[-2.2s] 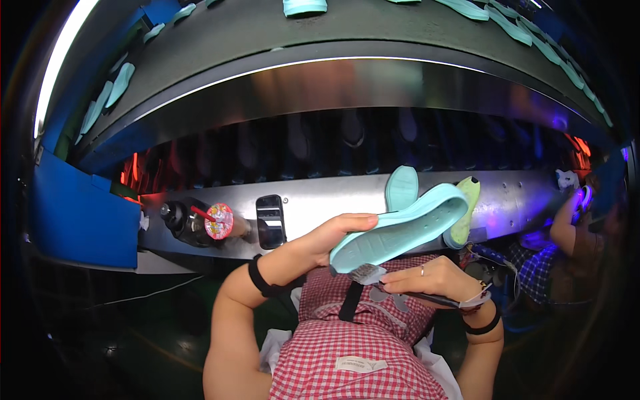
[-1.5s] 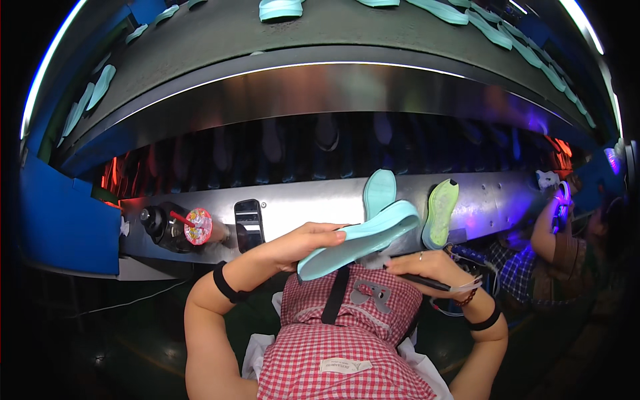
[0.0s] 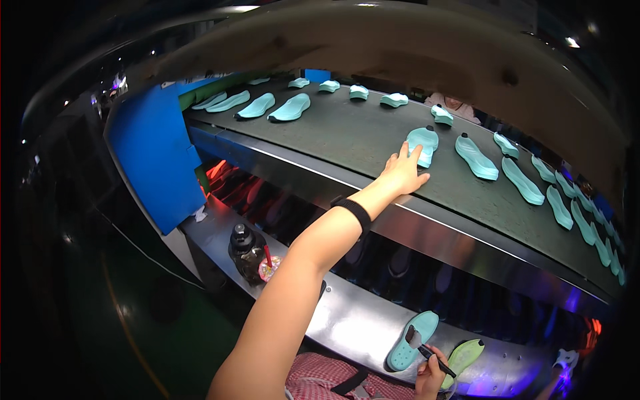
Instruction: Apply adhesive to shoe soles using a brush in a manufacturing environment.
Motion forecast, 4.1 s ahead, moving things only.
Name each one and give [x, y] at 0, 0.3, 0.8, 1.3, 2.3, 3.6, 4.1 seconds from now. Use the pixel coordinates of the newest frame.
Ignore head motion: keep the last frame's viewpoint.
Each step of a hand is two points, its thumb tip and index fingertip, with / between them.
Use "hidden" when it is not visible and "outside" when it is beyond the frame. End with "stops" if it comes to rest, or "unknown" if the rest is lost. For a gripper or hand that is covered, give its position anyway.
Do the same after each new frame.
black-handled glue brush: [430, 354] [441, 362] [434, 369] [406, 342] [431, 363] [413, 379] [422, 382]
turquoise shoe sole: [422, 146] [417, 178] [376, 322] [390, 345] [403, 341] [402, 304] [433, 319]
left hand: [425, 179]/[417, 146] [418, 186]/[412, 176] [367, 308]/[390, 322] [376, 321]/[403, 333] [386, 309]/[419, 324] [353, 280]/[409, 284] [393, 315]/[415, 323]
right hand: [435, 355]/[435, 348] [441, 361]/[438, 353] [429, 374]/[437, 363] [401, 339]/[407, 332] [415, 362]/[420, 352] [398, 382]/[403, 371] [407, 379]/[413, 367]

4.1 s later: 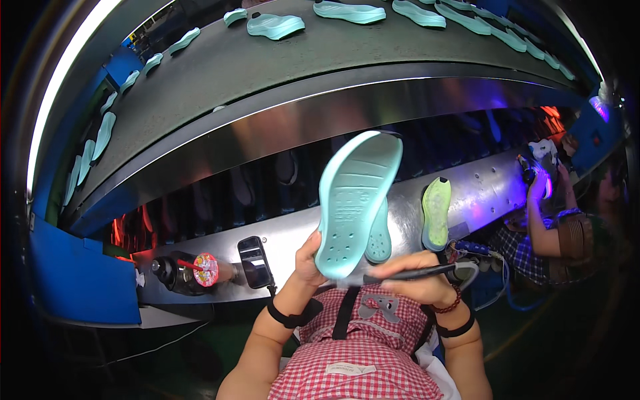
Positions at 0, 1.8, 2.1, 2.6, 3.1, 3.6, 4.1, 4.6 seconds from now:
black-handled glue brush: [400, 275] [384, 301] [390, 287] [395, 279] [400, 247] [383, 272] [402, 278] [412, 281]
turquoise shoe sole: [356, 204] [331, 236] [334, 233] [327, 222] [329, 199] [343, 192] [368, 199] [375, 249]
left hand: [313, 230]/[346, 217] [289, 219]/[337, 208] [290, 214]/[347, 199] [281, 211]/[330, 191] [283, 199]/[336, 175] [306, 216]/[346, 196] [321, 208]/[357, 201] [356, 238]/[368, 240]
right hand: [382, 282]/[376, 268] [373, 295]/[369, 287] [374, 281]/[370, 269] [382, 282]/[374, 270] [399, 257]/[392, 244] [379, 276]/[374, 263] [387, 292]/[379, 282] [407, 284]/[392, 283]

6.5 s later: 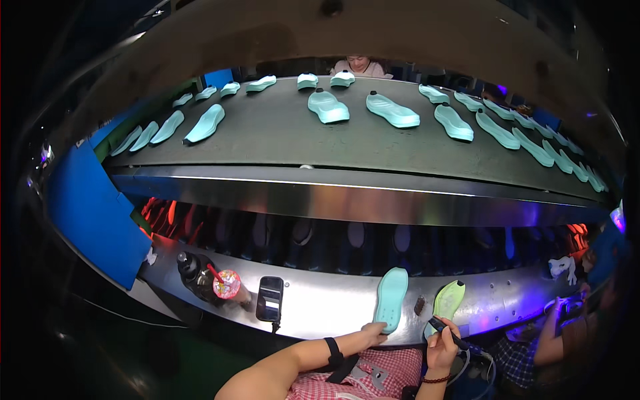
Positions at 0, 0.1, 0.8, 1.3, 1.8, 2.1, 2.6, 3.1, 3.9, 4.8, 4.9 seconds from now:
black-handled glue brush: [444, 329] [443, 330] [397, 309] [378, 349] [398, 319] [391, 333] [396, 331] [395, 359] [408, 349] [386, 354] [391, 326]
turquoise shoe sole: [390, 300] [387, 299] [369, 308] [356, 296] [370, 305] [358, 281] [363, 270] [394, 302] [375, 308] [351, 301] [359, 306]
left hand: [387, 325]/[385, 324] [381, 325]/[382, 321] [337, 296]/[377, 301] [329, 283]/[361, 287] [336, 285]/[372, 289] [311, 275]/[358, 272] [311, 274]/[360, 267] [355, 301]/[378, 310] [332, 301]/[352, 312] [314, 281]/[360, 287] [320, 282]/[366, 288]
right hand: [447, 327]/[444, 319] [449, 330]/[445, 321] [390, 312]/[391, 303] [370, 347]/[368, 337] [381, 330]/[381, 318] [380, 341]/[378, 329] [388, 337]/[386, 326] [382, 362]/[377, 351] [399, 355]/[395, 344] [374, 353]/[374, 341] [375, 338]/[376, 325]

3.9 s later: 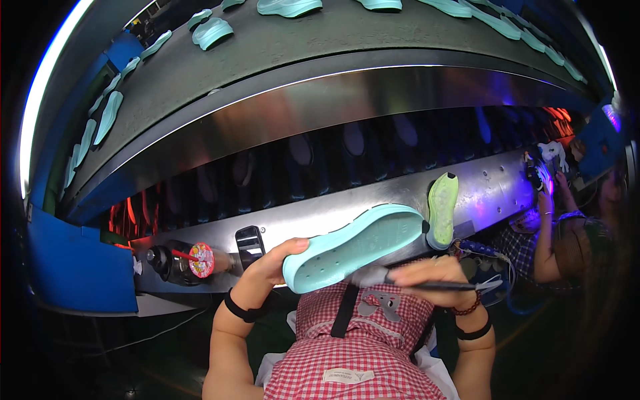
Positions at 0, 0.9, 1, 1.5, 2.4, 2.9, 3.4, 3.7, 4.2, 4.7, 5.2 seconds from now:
black-handled glue brush: [412, 283] [387, 295] [384, 260] [396, 275] [387, 273] [400, 297] [417, 283] [424, 229] [443, 244] [437, 228] [425, 227]
turquoise shoe sole: [354, 248] [325, 239] [335, 244] [313, 220] [344, 189] [376, 245] [368, 251] [368, 234] [220, 150] [122, 101] [122, 101]
turquoise shoe sole: [212, 32] [212, 32] [212, 32] [212, 32] [212, 32] [212, 32] [212, 32] [212, 32] [212, 32] [212, 32] [231, 46]
left hand: [302, 246]/[333, 247] [278, 223]/[335, 212] [284, 223]/[341, 211] [269, 209]/[318, 189] [297, 212]/[342, 193] [349, 234]/[374, 229] [348, 244]/[365, 237] [336, 232]/[365, 233] [172, 183]/[220, 148] [155, 62]/[160, 71] [239, 34]/[234, 26]
right hand: [404, 291]/[395, 281] [373, 296]/[368, 284] [369, 279]/[364, 264] [386, 288]/[380, 274] [375, 282]/[369, 268] [393, 303]/[376, 295] [411, 286]/[398, 280] [420, 235]/[413, 224] [444, 249]/[438, 235] [437, 228]/[431, 221] [424, 229]/[420, 224]

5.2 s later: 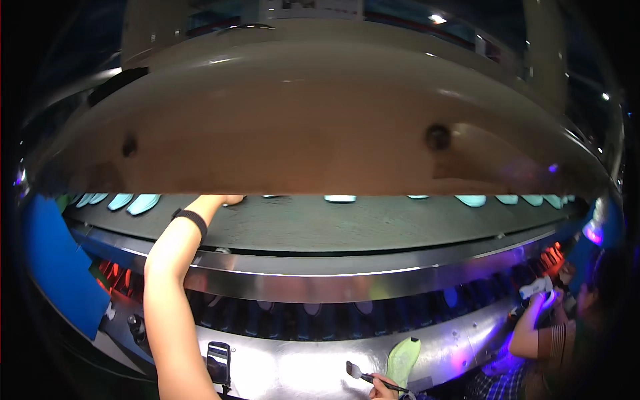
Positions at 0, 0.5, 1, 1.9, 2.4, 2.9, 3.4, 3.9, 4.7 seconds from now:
black-handled glue brush: [376, 380] [382, 383] [361, 388] [353, 390] outside outside outside outside outside
turquoise shoe sole: [219, 205] [232, 242] [294, 366] [326, 389] [303, 371] [303, 383] [272, 363] [270, 358] [330, 390]
left hand: [243, 191]/[242, 180] [204, 263]/[202, 251] [256, 382]/[282, 366] [299, 370]/[336, 377] [278, 357]/[312, 358] [276, 357]/[317, 363] [231, 350]/[280, 344] [223, 342]/[274, 333] [302, 381]/[324, 384]
right hand: [374, 382]/[371, 377] [374, 387]/[377, 376] [360, 392]/[360, 381] [348, 391]/[347, 384] [317, 399]/[316, 392] outside/[315, 398] outside outside outside

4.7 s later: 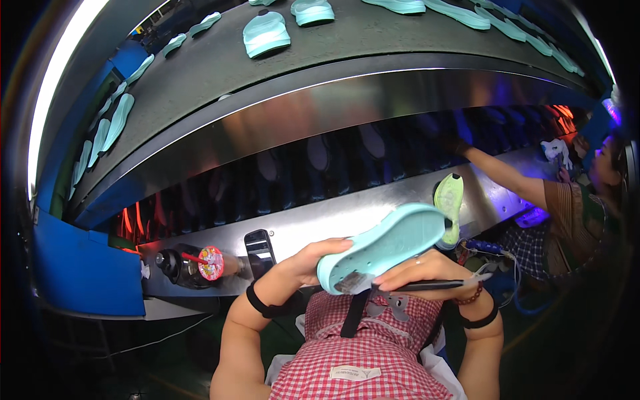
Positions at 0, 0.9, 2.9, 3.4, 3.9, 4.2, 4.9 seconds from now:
black-handled glue brush: [402, 285] [426, 281] [398, 270] [411, 260] [413, 284] [417, 276] [412, 236]
turquoise shoe sole: [383, 249] [356, 235] [359, 193] [371, 183] [396, 249] [385, 252] [377, 227]
left hand: [350, 242]/[374, 243] [299, 208]/[328, 218] [326, 218]/[364, 199] [326, 207]/[361, 195] [368, 241]/[383, 241] [359, 244]/[371, 243] [347, 229]/[369, 227]
right hand: [402, 299]/[387, 291] [417, 291]/[416, 277] [397, 268]/[392, 256] [396, 281]/[392, 270] [411, 293]/[395, 287] [416, 284]/[400, 278] [403, 241]/[397, 233]

